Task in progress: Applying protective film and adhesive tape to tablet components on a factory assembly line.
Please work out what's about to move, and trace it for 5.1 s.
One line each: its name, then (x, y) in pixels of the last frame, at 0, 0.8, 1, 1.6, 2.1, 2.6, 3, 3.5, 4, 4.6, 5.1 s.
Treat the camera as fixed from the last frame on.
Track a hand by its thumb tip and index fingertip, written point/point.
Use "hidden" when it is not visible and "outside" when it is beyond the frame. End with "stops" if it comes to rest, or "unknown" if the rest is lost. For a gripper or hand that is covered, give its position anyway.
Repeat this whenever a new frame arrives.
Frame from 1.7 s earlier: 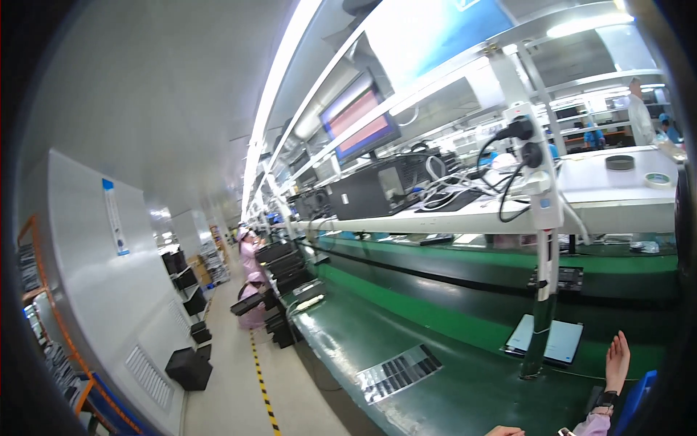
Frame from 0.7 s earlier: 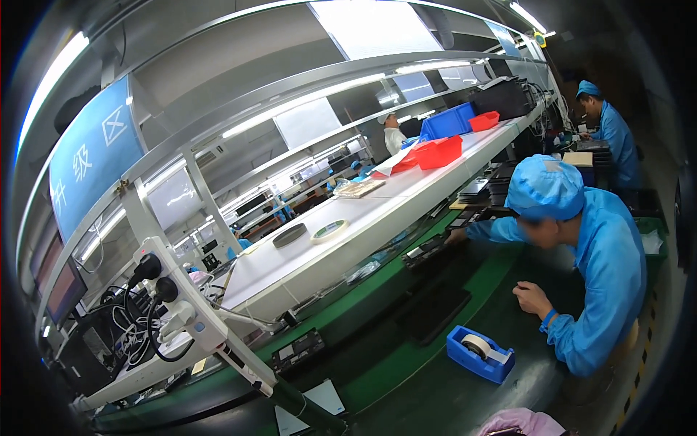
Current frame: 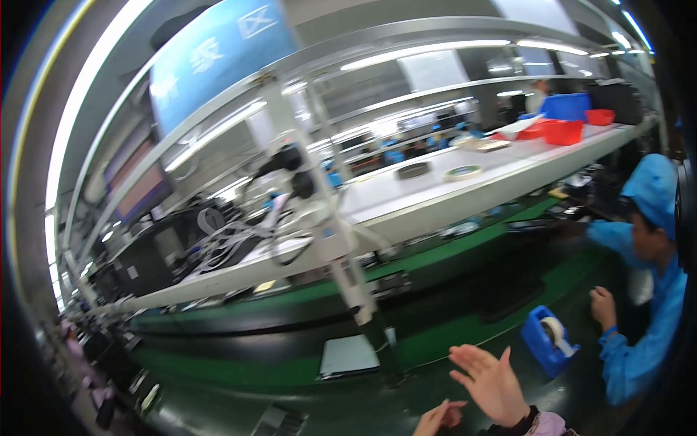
black Acer tablet: (507, 294) (507, 294) (507, 294) (507, 294) (507, 294) (507, 294) (507, 294) (507, 294) (507, 294) (507, 294) (455, 327)
left hand: (447, 401)/(462, 401) (460, 394)/(476, 386) (471, 394)/(481, 387) (467, 395)/(480, 387) (468, 395)/(481, 389) (462, 398)/(474, 389) (426, 412)/(433, 406) outside/(385, 433) (454, 397)/(465, 397) (457, 393)/(465, 391) (466, 390)/(475, 388)
right hand: (510, 350)/(470, 350) (460, 389)/(448, 388) (462, 389)/(451, 388) (461, 390)/(454, 388) (461, 390)/(451, 389) (459, 391)/(450, 388) (459, 393)/(449, 388) (461, 394)/(455, 387) (450, 401)/(439, 397) (499, 344)/(503, 337) (465, 317)/(477, 325)

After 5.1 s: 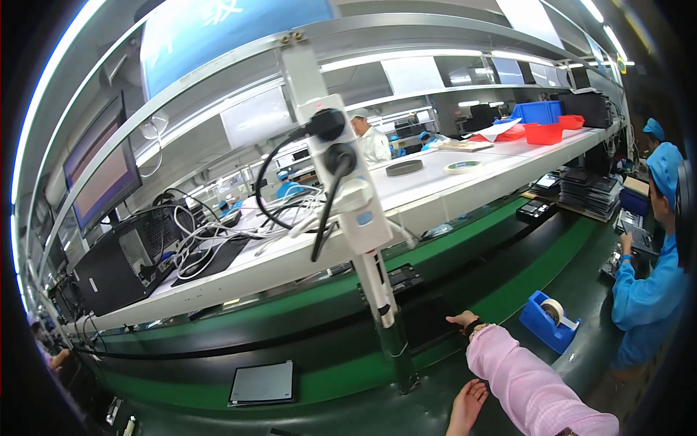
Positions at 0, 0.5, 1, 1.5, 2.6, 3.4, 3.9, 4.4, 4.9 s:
black Acer tablet: (427, 331) (407, 330) (499, 313) (537, 394) (548, 376) (540, 379) stops
small piece of white tape: hidden hidden hidden hidden hidden hidden hidden (566, 319) (571, 332)
left hand: (469, 385)/(477, 381) (472, 383)/(479, 380) (466, 385)/(470, 380) (462, 383)/(452, 373) (461, 383)/(439, 369) (461, 411)/(442, 405) stops
right hand: (443, 318)/(454, 325) (432, 315)/(437, 319) (518, 299)/(522, 293) (553, 381)/(550, 377) (540, 383)/(539, 355) (578, 330)/(577, 327) (561, 322)/(566, 321) (572, 316)/(578, 299) (575, 335)/(579, 327)

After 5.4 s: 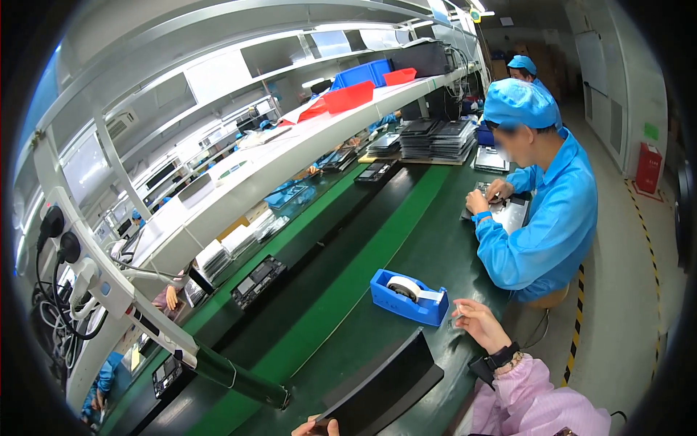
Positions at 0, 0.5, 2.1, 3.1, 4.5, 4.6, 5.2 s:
black Acer tablet: (379, 392) (379, 390) (396, 390) (402, 378) (401, 385) (402, 382) (400, 388)
small piece of white tape: (457, 315) (409, 316) (400, 323) (419, 344) (441, 353) (431, 357) (421, 350)
left hand: (334, 422)/(309, 421) (335, 421)/(308, 422) (400, 386)/(405, 363) (382, 384)/(389, 366) (397, 383)/(397, 369) stops
right hand: (462, 309)/(455, 301) (411, 347)/(419, 289) (403, 347)/(397, 302) (409, 374)/(418, 331) (445, 350)/(445, 347) (435, 355)/(436, 350) (428, 349)/(429, 339)

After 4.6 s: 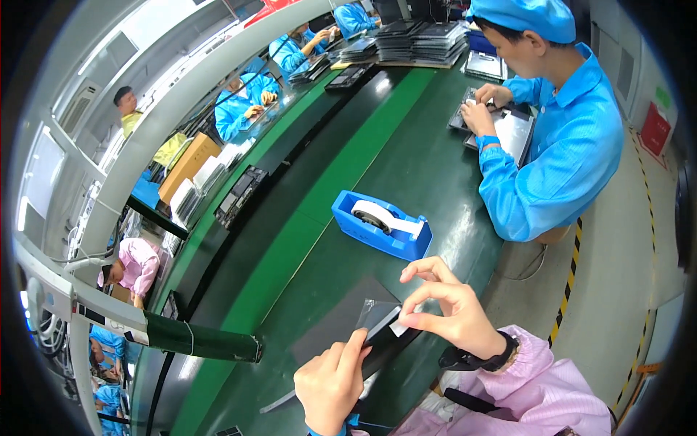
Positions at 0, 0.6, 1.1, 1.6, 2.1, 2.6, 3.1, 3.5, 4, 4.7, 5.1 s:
black Acer tablet: (365, 351) (363, 357) (373, 356) (380, 343) (379, 355) (361, 353) (343, 361) (349, 364) (348, 357) stops
small piece of white tape: (399, 327) (386, 316) (390, 318) (396, 299) (407, 304) (395, 286) (381, 265) (388, 264) hidden hidden hidden
left hand: (363, 348)/(360, 333) (364, 344)/(361, 329) (374, 350)/(369, 332) (374, 343)/(358, 309) (376, 355)/(349, 328) (322, 388)/(315, 380) (313, 408)/(291, 393) (312, 413)/(285, 399) (280, 401)/(312, 377) (289, 394)/(271, 379) (281, 396)/(278, 386)
right hand: (403, 325)/(406, 318) (396, 314)/(396, 301) (391, 327)/(388, 318) (430, 250)/(383, 263) (399, 330)/(389, 309) (414, 317)/(414, 309) (419, 325)/(412, 254) (426, 324)/(427, 251) (410, 300)/(406, 297) (401, 307)/(394, 300) (405, 304)/(401, 299)

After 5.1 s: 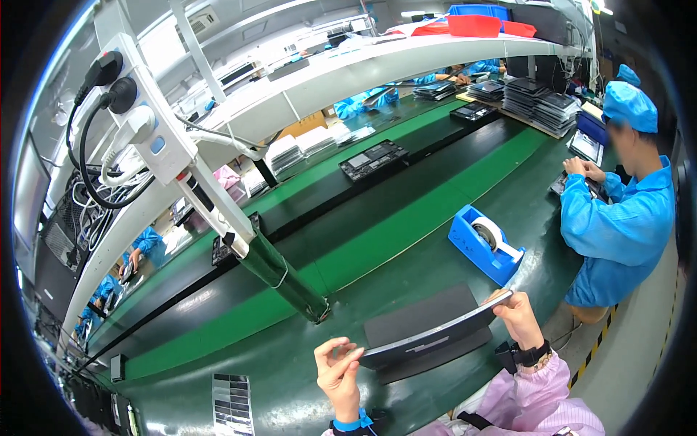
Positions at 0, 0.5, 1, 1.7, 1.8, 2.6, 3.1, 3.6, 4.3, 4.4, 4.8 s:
black Acer tablet: (432, 339) (437, 341) (427, 345) (429, 344) (429, 343) (429, 341) (417, 349) (453, 337) (444, 339) (444, 339) (449, 337)
small piece of white tape: hidden hidden hidden (512, 248) (513, 252) (527, 289) (439, 346) (372, 365) (372, 363) (373, 363) (370, 355)
left hand: (359, 359)/(359, 350) (376, 369)/(380, 360) (369, 368)/(373, 361) (368, 367)/(372, 361) (368, 368)/(371, 361) (366, 366)/(370, 360) (377, 367)/(380, 358) (385, 367)/(386, 359) stops
right hand: (491, 311)/(488, 307) (491, 315)/(487, 310) (505, 255)/(511, 255) (518, 246)/(521, 232) (520, 253)/(525, 240) (535, 281)/(531, 278) (449, 339)/(449, 334) (380, 360)/(375, 352) (378, 359)/(380, 353) (379, 357)/(380, 354) (380, 353)/(379, 347)

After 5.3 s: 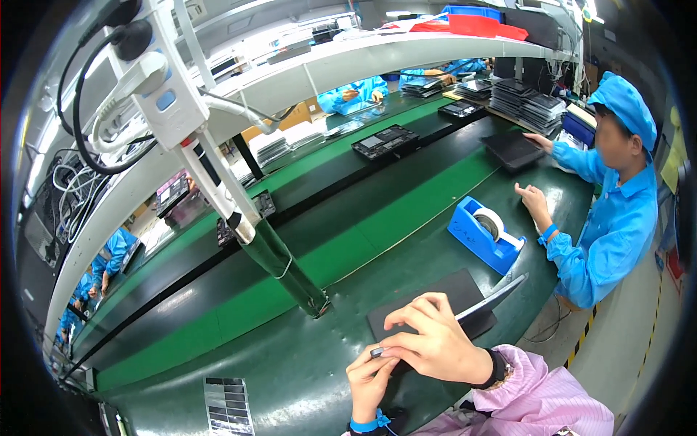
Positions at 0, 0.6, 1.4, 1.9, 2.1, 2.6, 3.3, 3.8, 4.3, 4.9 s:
black Acer tablet: (463, 322) (458, 329) (455, 364) (456, 353) (445, 329) (431, 318) (427, 319) (395, 212) (302, 253) (322, 215)
small piece of white tape: hidden hidden (486, 318) (476, 300) (465, 274) (453, 271) (451, 265) (429, 164) hidden hidden
small piece of white tape: (387, 350) (390, 383) (394, 416) (401, 416) (393, 389) (393, 383) (394, 375) (363, 262) (286, 292) hidden
left hand: (395, 360)/(394, 352) (381, 361)/(385, 353) (380, 411)/(373, 389) (397, 393)/(383, 377) (391, 367)/(371, 349) (383, 351)/(357, 330) (386, 353)/(362, 336) (387, 342)/(373, 329) (390, 343)/(386, 332) (390, 348)/(391, 337)
right hand: (393, 352)/(395, 347) (448, 329)/(454, 297) (508, 363)/(505, 362) (505, 377)/(501, 328) (485, 339)/(477, 308) (466, 315)/(471, 298) (477, 309)/(472, 296) (439, 210)/(436, 203) (337, 225)/(334, 224) (518, 318)/(498, 332)

